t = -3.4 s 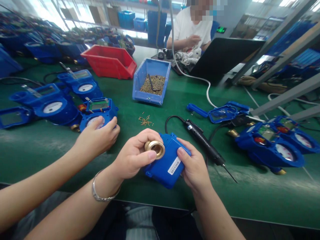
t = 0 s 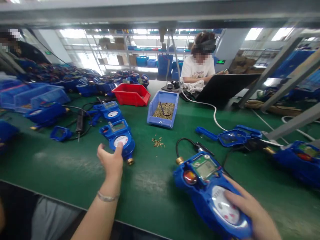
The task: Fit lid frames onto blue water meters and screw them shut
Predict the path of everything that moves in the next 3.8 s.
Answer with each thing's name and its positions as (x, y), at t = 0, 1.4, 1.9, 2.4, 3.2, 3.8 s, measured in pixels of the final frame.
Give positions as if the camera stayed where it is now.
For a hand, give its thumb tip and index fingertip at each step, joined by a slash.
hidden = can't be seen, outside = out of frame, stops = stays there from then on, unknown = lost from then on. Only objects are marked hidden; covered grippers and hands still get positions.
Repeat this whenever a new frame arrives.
blue water meter: (213, 195) outside outside outside hidden hidden
blue water meter: (299, 161) (299, 161) (307, 169) (289, 169) (172, 185) (170, 183)
right hand: (211, 188)/(207, 173) (167, 134)/(174, 119) outside (312, 167)/(302, 166) (177, 179)/(181, 168) (166, 162)/(172, 155)

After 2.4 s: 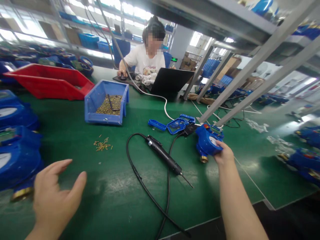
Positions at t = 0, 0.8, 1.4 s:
blue water meter: (208, 141) (109, 192) (106, 192)
left hand: (85, 171)/(71, 160) (99, 186)/(98, 155) (99, 185)/(97, 156)
right hand: (217, 137)/(214, 138) (110, 186)/(125, 167) (97, 169)/(112, 156)

